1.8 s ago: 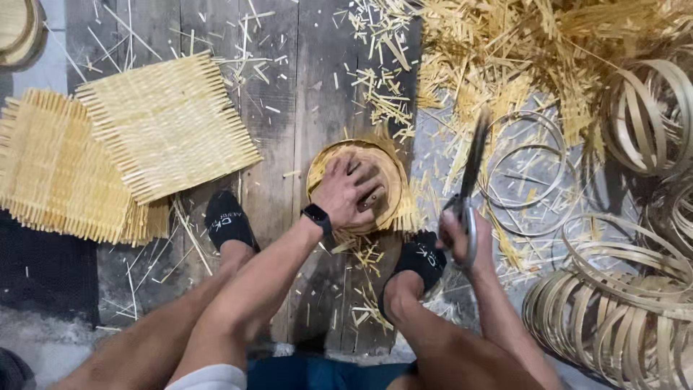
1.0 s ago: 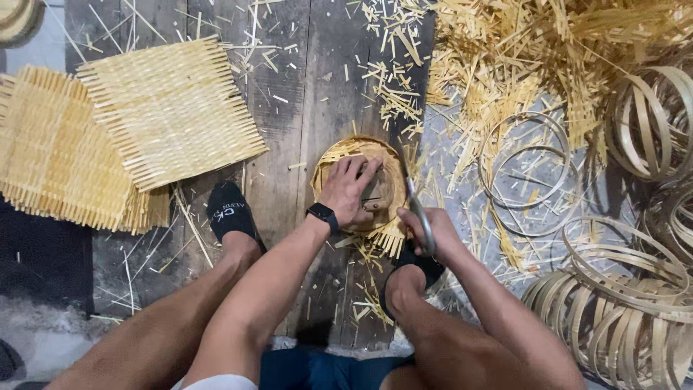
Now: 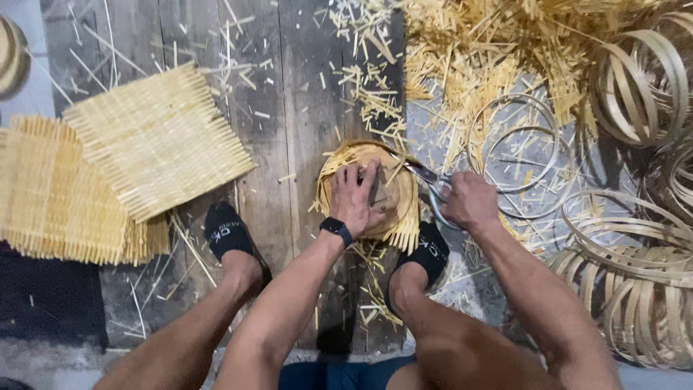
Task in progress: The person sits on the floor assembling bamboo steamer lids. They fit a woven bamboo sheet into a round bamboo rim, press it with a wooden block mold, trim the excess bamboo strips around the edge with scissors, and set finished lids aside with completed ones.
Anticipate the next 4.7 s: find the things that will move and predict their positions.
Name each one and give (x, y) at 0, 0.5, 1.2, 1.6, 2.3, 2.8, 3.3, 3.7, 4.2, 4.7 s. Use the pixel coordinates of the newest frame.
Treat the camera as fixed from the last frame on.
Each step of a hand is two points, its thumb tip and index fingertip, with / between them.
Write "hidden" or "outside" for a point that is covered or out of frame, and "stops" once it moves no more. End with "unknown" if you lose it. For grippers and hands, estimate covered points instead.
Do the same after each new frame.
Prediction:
large metal scissors: (431, 180) (439, 176) (437, 172) (439, 172) (418, 169) (435, 171) (433, 171) (427, 166) (422, 158) (414, 160)
left hand: (387, 209)/(377, 158) (376, 219)/(390, 169) (377, 219)/(370, 161) (371, 215)/(388, 168) (394, 207)/(346, 161) (379, 230)/(371, 164) (391, 207)/(352, 157) (378, 205)/(379, 160) (364, 205)/(390, 170) (393, 213)/(383, 163)
right hand: (440, 196)/(460, 183) (448, 187)/(462, 176) (449, 183)/(462, 174) (450, 183)/(460, 171) (433, 180)/(450, 162) (451, 178)/(462, 165) (450, 187)/(462, 168) (444, 178)/(456, 164) (443, 174)/(454, 164) (436, 180)/(445, 169)

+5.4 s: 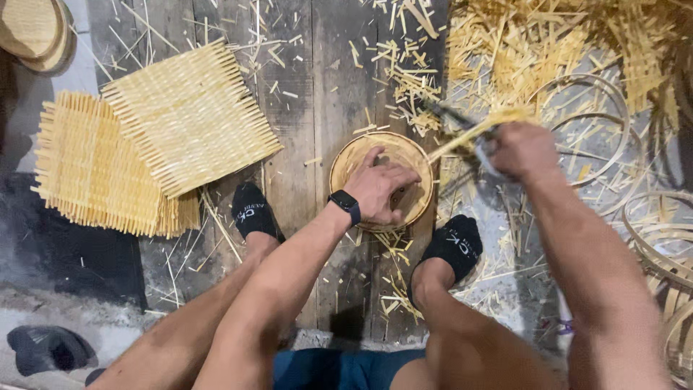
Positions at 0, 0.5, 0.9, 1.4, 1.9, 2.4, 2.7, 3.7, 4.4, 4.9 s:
large metal scissors: (471, 130) (490, 145) (498, 150) stops
round wooden mold with block handle: (381, 181) (381, 186) (392, 197) (389, 192) (392, 183) (388, 186) (410, 179) (471, 196) (432, 175) (383, 155)
round woven bamboo lid: (381, 181) (381, 186) (392, 197) (389, 193) (392, 185) (388, 187) (402, 172) (352, 160) hidden hidden
left hand: (395, 217)/(415, 177) (386, 140)/(379, 130) (411, 151)/(404, 143) (352, 170)/(348, 166) (350, 195)/(359, 191) (358, 212)/(365, 209) (377, 199)/(372, 177) (318, 184)/(323, 180) (391, 153)/(397, 151) (227, 147)/(215, 122)
right hand: (494, 147)/(498, 143) (482, 181)/(496, 170) (435, 181)/(441, 186) (433, 200)/(432, 203) (433, 211)/(427, 214) (426, 209)/(427, 215) (427, 195)/(428, 172) (512, 218)/(481, 182) (482, 185)/(452, 172) (439, 187)/(430, 184)

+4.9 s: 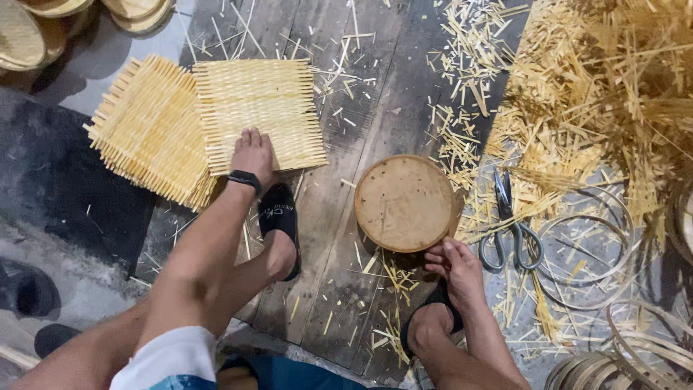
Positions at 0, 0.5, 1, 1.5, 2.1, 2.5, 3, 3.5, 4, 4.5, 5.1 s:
square woven bamboo sheet: (260, 116) (398, 195) (404, 209) (404, 211) (393, 213) (407, 214) stops
thin bamboo rim hoop: (579, 235) (579, 235) (579, 235) (579, 235) (580, 248) (640, 292) (566, 327) outside (469, 306) (438, 217) (438, 221)
left hand: (271, 153)/(269, 128) (367, 237)/(386, 223) (357, 197)/(351, 186) (355, 200)/(347, 192) (343, 197)/(327, 179) (356, 181)/(349, 166) (533, 245)/(547, 243) (497, 230)/(486, 294) (394, 161)/(411, 186) (362, 154)/(371, 173) (370, 172)/(377, 189)
right hand: (448, 245)/(439, 240) (478, 233)/(463, 227) (447, 234)/(457, 233) (447, 225)/(452, 226) (549, 282)/(559, 274) (611, 323)/(612, 320) (581, 345)/(632, 313) (499, 318)/(502, 301) (459, 286)/(473, 285) (560, 195)/(515, 212) (546, 201)/(513, 214)

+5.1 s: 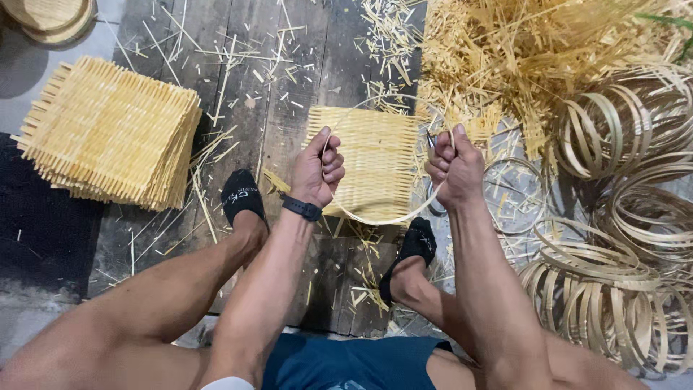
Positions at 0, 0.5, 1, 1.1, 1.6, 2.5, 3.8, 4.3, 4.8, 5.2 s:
thin bamboo rim hoop: (387, 158) (359, 167) (356, 167) (357, 169) (358, 170) (361, 162) (362, 162) (363, 167) stops
left hand: (323, 128)/(332, 142) (313, 153)/(311, 152) (313, 162)/(308, 156) (314, 162)/(310, 157) (318, 163)/(313, 160) (363, 129)/(362, 126) (365, 121)/(354, 133) (367, 124)/(356, 135) stops
right hand: (462, 125)/(441, 141) (404, 163)/(408, 156) (401, 165)/(404, 159) (402, 164)/(404, 159) (403, 168)/(407, 163) (335, 218)/(345, 177) (381, 132)/(380, 131) (388, 138)/(388, 152) (388, 140)/(389, 162) (383, 132)/(382, 157)

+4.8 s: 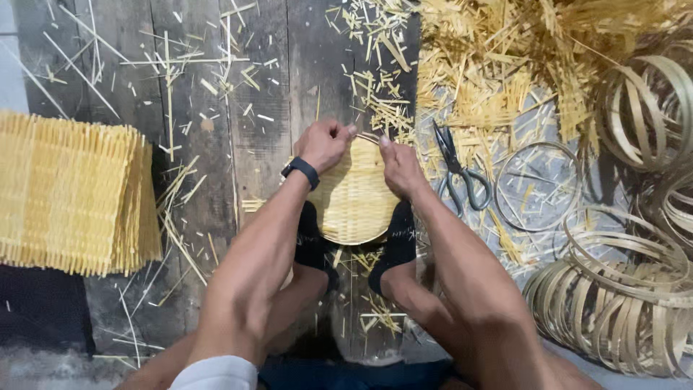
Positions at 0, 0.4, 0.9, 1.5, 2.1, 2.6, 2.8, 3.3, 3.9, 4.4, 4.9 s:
large metal scissors: (456, 169) (456, 169) (456, 169) (456, 169) (456, 169) (456, 169) (456, 169) (456, 169) (456, 169) (449, 175) (448, 226)
square woven bamboo sheet: (355, 191) (355, 189) (348, 190) (347, 187) (350, 190) (352, 188) (356, 186) (357, 184) (352, 181) (343, 180) (353, 185)
thin bamboo rim hoop: (355, 190) (355, 188) (348, 190) (347, 187) (350, 190) (352, 188) (356, 186) (357, 184) (352, 183) (343, 182) (353, 186)
left hand: (353, 127)/(342, 139) (352, 126)/(340, 139) (307, 157)/(297, 149) (305, 160)/(298, 161) (298, 169)/(298, 174) (304, 152)/(298, 149) (325, 130)/(323, 146) (334, 138)/(324, 144) (341, 221)/(346, 202) (374, 187)/(324, 144) (384, 196)/(337, 153)
right hand: (383, 138)/(388, 159) (376, 131)/(379, 156) (318, 144)/(329, 140) (305, 156)/(304, 145) (297, 161)/(317, 155) (321, 134)/(329, 131) (340, 125)/(353, 136) (379, 126)/(389, 121) (466, 209)/(474, 205) (442, 202)/(456, 187) (434, 234)/(449, 227)

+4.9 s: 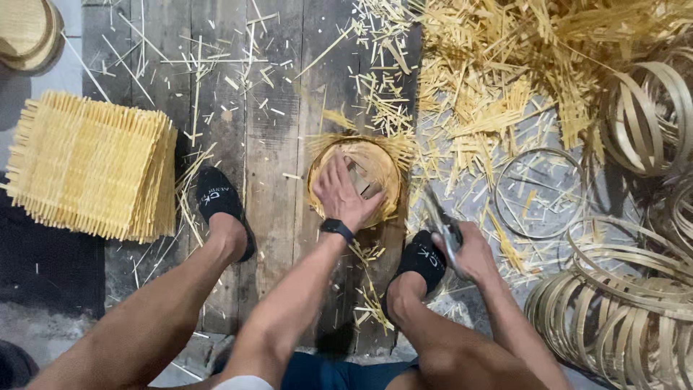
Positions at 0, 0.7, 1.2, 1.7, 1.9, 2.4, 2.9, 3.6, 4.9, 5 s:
large metal scissors: (445, 225) (430, 208) (458, 217) (415, 213) (440, 201) (441, 198) (440, 191) (438, 191) (426, 180) (423, 177)
round wooden mold with block handle: (355, 180) (371, 192) (363, 194) (360, 193) (362, 194) (372, 194) (367, 194) stops
square woven bamboo sheet: (355, 180) (371, 192) (363, 194) (360, 193) (362, 194) (372, 194) (367, 194) stops
thin bamboo rim hoop: (355, 181) (371, 193) (363, 195) (360, 194) (362, 195) (372, 195) (367, 195) stops
left hand: (385, 194)/(341, 148) (396, 215)/(371, 162) (376, 223)/(376, 167) (367, 224)/(378, 170) (372, 227)/(375, 165) (384, 229)/(382, 168) (366, 230)/(384, 173) (388, 223)/(389, 181) (379, 219)/(360, 166) (378, 223)/(367, 167)
right hand: (434, 236)/(451, 232) (427, 222)/(439, 223) (432, 225)/(435, 235) (411, 223)/(422, 238) (424, 219)/(437, 229) (452, 216)/(467, 210) (442, 204)/(462, 193) (445, 202)/(456, 190) (436, 196)/(453, 181) (434, 193)/(452, 177)

